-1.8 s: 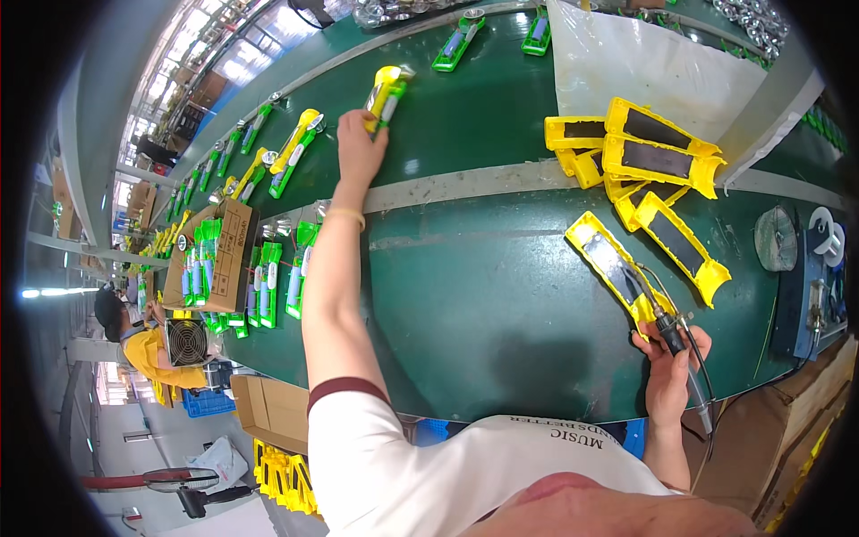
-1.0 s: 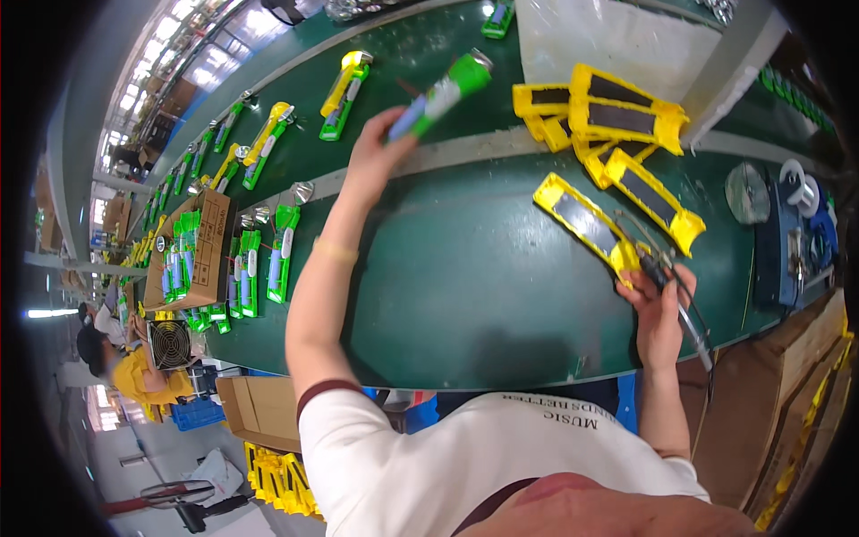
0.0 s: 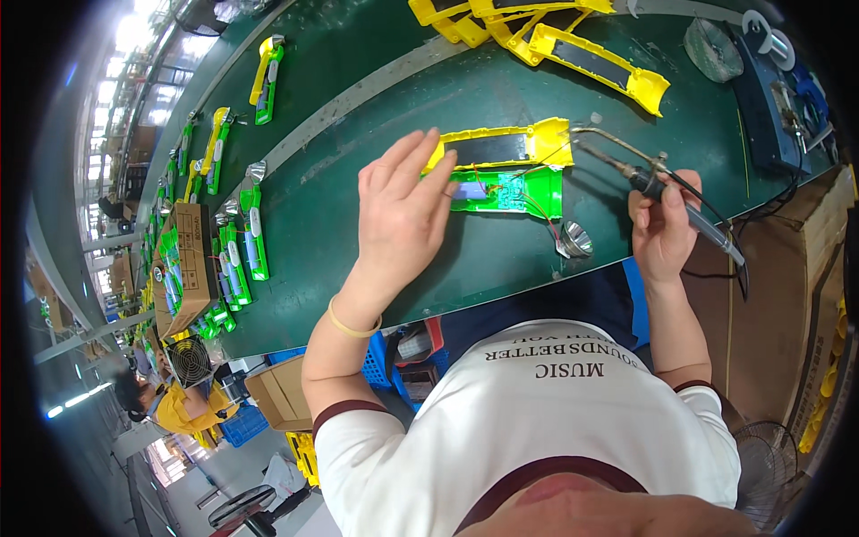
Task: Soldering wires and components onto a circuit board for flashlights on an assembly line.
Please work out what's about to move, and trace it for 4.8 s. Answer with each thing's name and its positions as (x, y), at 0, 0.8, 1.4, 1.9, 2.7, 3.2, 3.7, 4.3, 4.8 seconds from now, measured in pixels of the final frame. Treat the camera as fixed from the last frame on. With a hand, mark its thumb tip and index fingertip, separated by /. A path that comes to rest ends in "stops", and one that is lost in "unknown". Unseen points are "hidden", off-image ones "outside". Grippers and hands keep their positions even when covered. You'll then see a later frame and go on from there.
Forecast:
soldering iron: (666, 197) (627, 221) (643, 211) (644, 213) (637, 224) (669, 212) (704, 204) (689, 198) (661, 174)
yellow flashlight half with solar panel: (497, 148) (497, 148) (497, 148) (497, 148) (497, 148) (497, 148) (497, 148) (509, 155) (515, 157)
left hand: (451, 191)/(454, 157) (487, 200)/(485, 191) (489, 198)/(486, 191) (454, 210)/(463, 191) (487, 216)/(505, 203) (489, 209)/(506, 199) (557, 142)/(547, 131) (528, 168)/(526, 157) (534, 166)/(531, 163)
right hand: (671, 189)/(667, 183) (603, 216)/(624, 205) (633, 201)/(639, 192) (639, 203)/(642, 195) (616, 217)/(630, 209) (673, 202)/(670, 196) (713, 197)/(704, 192) (683, 185)/(684, 181) (634, 170)/(648, 160)

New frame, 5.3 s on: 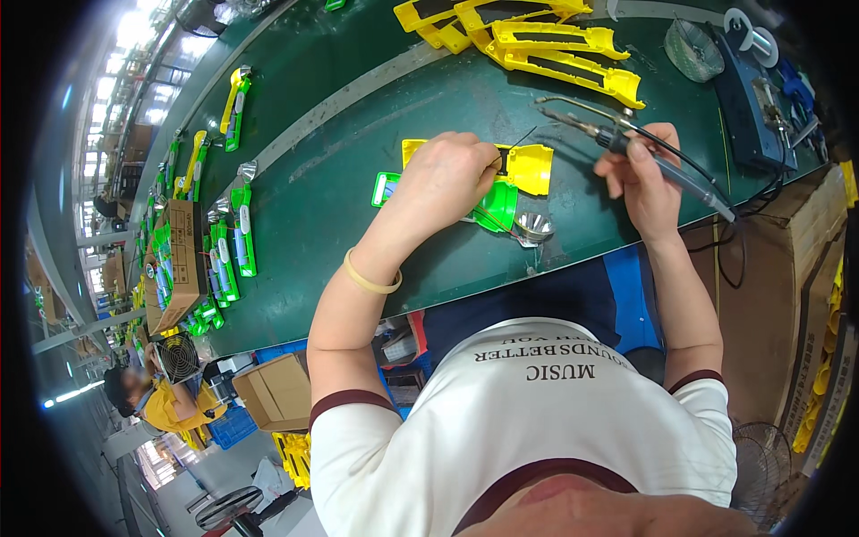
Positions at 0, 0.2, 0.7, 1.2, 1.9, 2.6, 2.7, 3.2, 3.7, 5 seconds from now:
soldering iron: (644, 156) (611, 143) (613, 143) (579, 153) (549, 161) (714, 132) (714, 155) (668, 184) (646, 170) (672, 187)
green flashlight half with circuit board: (450, 197) (451, 198) (457, 195) (457, 195) (457, 195) (457, 195) (457, 195) (415, 168) (264, 112) (264, 112)
yellow flashlight half with solar panel: (479, 162) (480, 162) (492, 162) (479, 154) (474, 158) (487, 157) (483, 154) (412, 144) (277, 67) (277, 67)
yellow flashlight half with solar panel: (568, 72) (568, 72) (568, 72) (568, 72) (568, 72) (598, 75) (604, 107) (555, 120) (526, 116) (473, 154)
left hand: (489, 171)/(488, 166) (491, 169)/(488, 166) (477, 153)/(475, 139) (425, 149)/(426, 144) (432, 159)/(433, 155) (433, 155)/(431, 146) (437, 143)/(437, 123) (379, 190)/(374, 166) (319, 41)/(305, 29) (398, 229)/(346, 161)
right hand: (631, 144)/(635, 139) (590, 127)/(595, 121) (589, 130)/(594, 124) (545, 151)/(567, 141) (520, 159)/(543, 151) (703, 105)/(695, 90) (710, 138)/(702, 120) (659, 162)/(653, 142) (646, 170)/(642, 151) (671, 171)/(660, 155)

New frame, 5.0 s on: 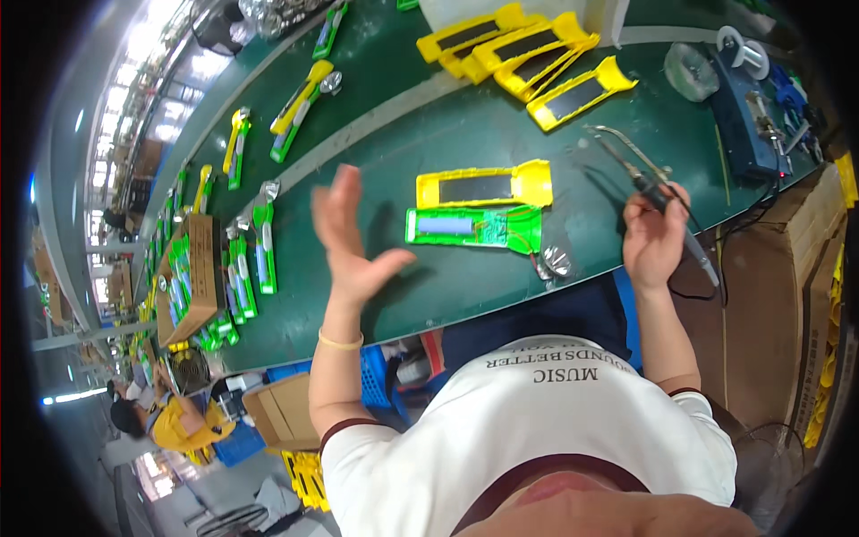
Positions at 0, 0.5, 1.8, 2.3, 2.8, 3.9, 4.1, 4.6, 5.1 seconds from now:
soldering iron: (667, 211) (637, 232) (610, 239) (618, 242) (610, 251) (661, 187) (644, 180) (625, 219) (618, 224)
green flashlight half with circuit board: (475, 227) (479, 235) (483, 233) (487, 231) (485, 231) (476, 230) (466, 230) (460, 239) (464, 239)
yellow flashlight half with solar panel: (483, 187) (483, 187) (483, 187) (483, 187) (483, 187) (478, 194) (474, 199) (488, 202) (491, 203)
left hand: (416, 259)/(369, 195) (475, 251)/(483, 239) (473, 242)/(469, 225) (474, 246)/(484, 236) (476, 252)/(487, 243) (529, 215)/(520, 212) (512, 207)/(508, 204) (497, 216)/(497, 212) (502, 211)/(497, 208)
right hand: (665, 197)/(655, 182) (630, 222)/(630, 212) (602, 234)/(607, 223) (608, 235)/(616, 226) (583, 247)/(599, 238) (678, 190)/(656, 174) (661, 178)/(642, 185) (605, 212)/(617, 203) (592, 222)/(605, 213)

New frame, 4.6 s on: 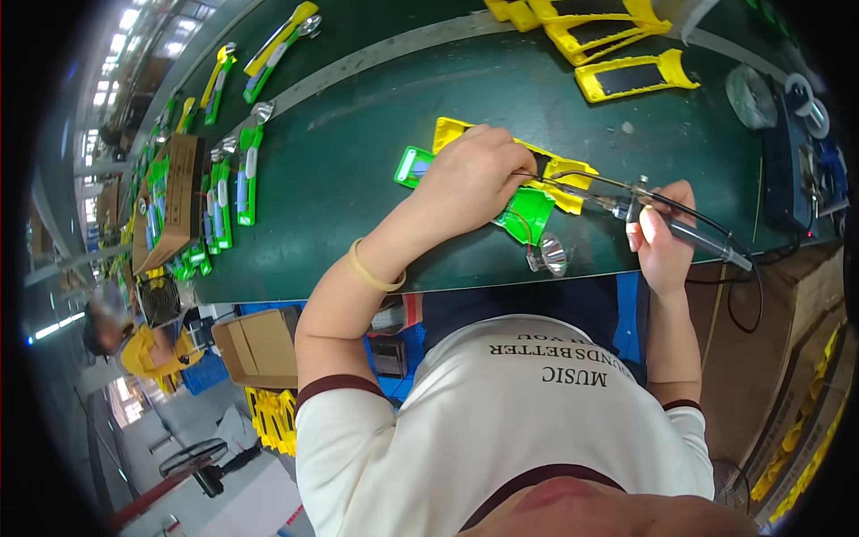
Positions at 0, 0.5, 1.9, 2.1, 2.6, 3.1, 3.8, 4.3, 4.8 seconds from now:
soldering iron: (660, 222) (653, 224) (673, 212) (659, 205) (650, 158) (662, 155) (599, 194) (584, 193) (577, 192)
green flashlight half with circuit board: (472, 192) (476, 193) (477, 192) (475, 191) (494, 182) (480, 205) stops
yellow flashlight half with solar panel: (517, 158) (517, 160) (518, 158) (517, 158) (531, 149) (538, 156) (506, 166) (504, 167) (498, 166)
left hand: (522, 176)/(523, 172) (528, 172)/(523, 168) (529, 166)/(523, 164) (529, 166)/(521, 163) (544, 176)/(541, 171) (542, 190)/(530, 171) (451, 160)/(457, 151) (446, 165)/(452, 159) (447, 165)/(453, 159)
right hand: (642, 207)/(657, 202) (626, 214)/(642, 208) (647, 200)/(659, 195) (634, 195)/(649, 190) (654, 155)/(649, 139) (663, 151)/(650, 139) (570, 188)/(583, 186) (545, 186)/(558, 188) (538, 183)/(561, 177)

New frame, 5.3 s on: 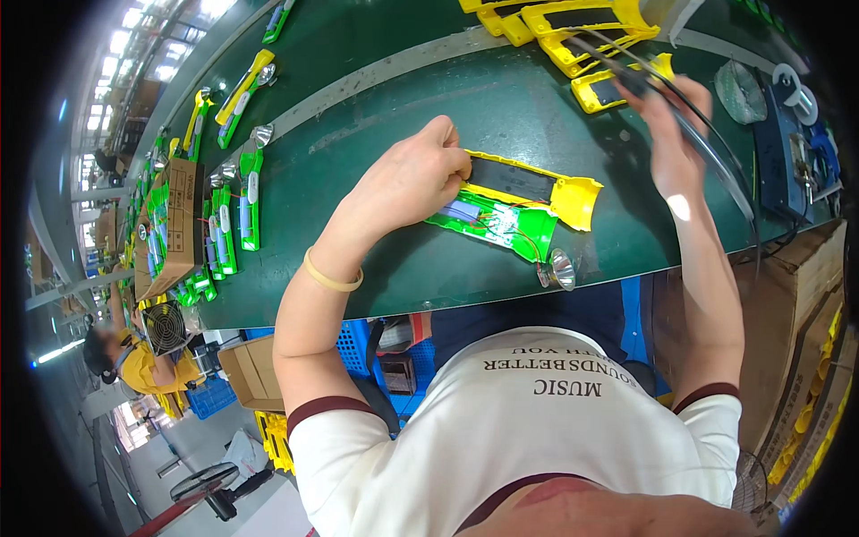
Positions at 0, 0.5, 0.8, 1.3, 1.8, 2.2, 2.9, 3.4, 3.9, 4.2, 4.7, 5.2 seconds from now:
soldering iron: (678, 121) (695, 130) (678, 142) (706, 198) (675, 183) (676, 191) (620, 171) (656, 211) (623, 219) (626, 221) (612, 237) (621, 231)
green flashlight half with circuit board: (486, 220) (486, 220) (486, 220) (472, 255) (312, 53) (314, 79) stops
yellow flashlight half with solar panel: (521, 184) (533, 192) (540, 197) (454, 249) (281, 39) (307, 64) stops
yellow flashlight half with solar panel: (620, 86) (552, 124) (555, 130) (585, 143) (553, 133) (557, 141) (496, 177) (464, 161) stops
green flashlight half with circuit board: hidden hidden hidden hidden outside (345, 45) (461, 253) (459, 211) (475, 213) stops
right hand: (644, 99)/(649, 84) (687, 119)/(679, 93) (674, 130)/(664, 108) (715, 202)/(699, 174) (693, 200)/(680, 166) (697, 206)/(682, 186) (642, 176)/(622, 149) (654, 199)/(650, 184) (608, 210)/(615, 198) (614, 215)/(620, 201) (586, 234)/(603, 219) (599, 227)/(608, 213)

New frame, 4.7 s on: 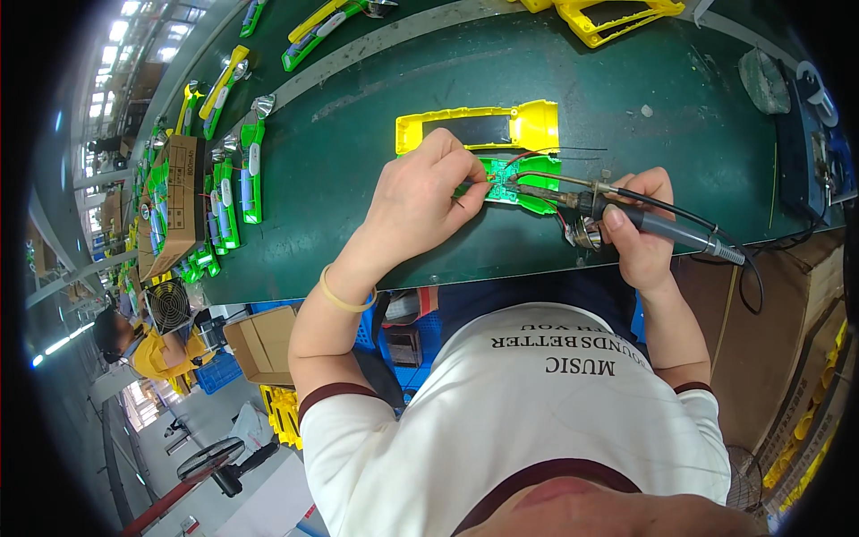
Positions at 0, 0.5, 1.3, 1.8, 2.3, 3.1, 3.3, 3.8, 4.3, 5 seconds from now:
soldering iron: (634, 217) (643, 212) (645, 215) (641, 222) (646, 220) (691, 208) (691, 209) (671, 182) (660, 175) (658, 167)
yellow flashlight half with solar panel: (476, 130) (476, 130) (476, 130) (476, 130) (476, 130) (476, 130) (476, 130) (494, 138) (496, 138) (530, 167)
green flashlight half with circuit board: (491, 180) (489, 181) (485, 181) (487, 180) (488, 182) (491, 178) (475, 178) (457, 179) (456, 177) (485, 204)
left hand: (476, 188)/(470, 182) (476, 188)/(470, 182) (454, 209)/(460, 196) (466, 203)/(484, 192) (468, 201)/(488, 191) (504, 156)/(508, 137) (513, 159)/(518, 149) (506, 152)/(506, 143) (504, 149)/(502, 142) (530, 182)/(528, 175)
right hand: (606, 212)/(625, 198) (621, 206)/(630, 191) (633, 207)/(637, 195) (621, 214)/(632, 202) (630, 209)/(637, 198) (704, 200)/(692, 199) (704, 204)/(692, 194) (655, 171)/(662, 160) (631, 163)/(645, 156) (632, 141)/(634, 130)

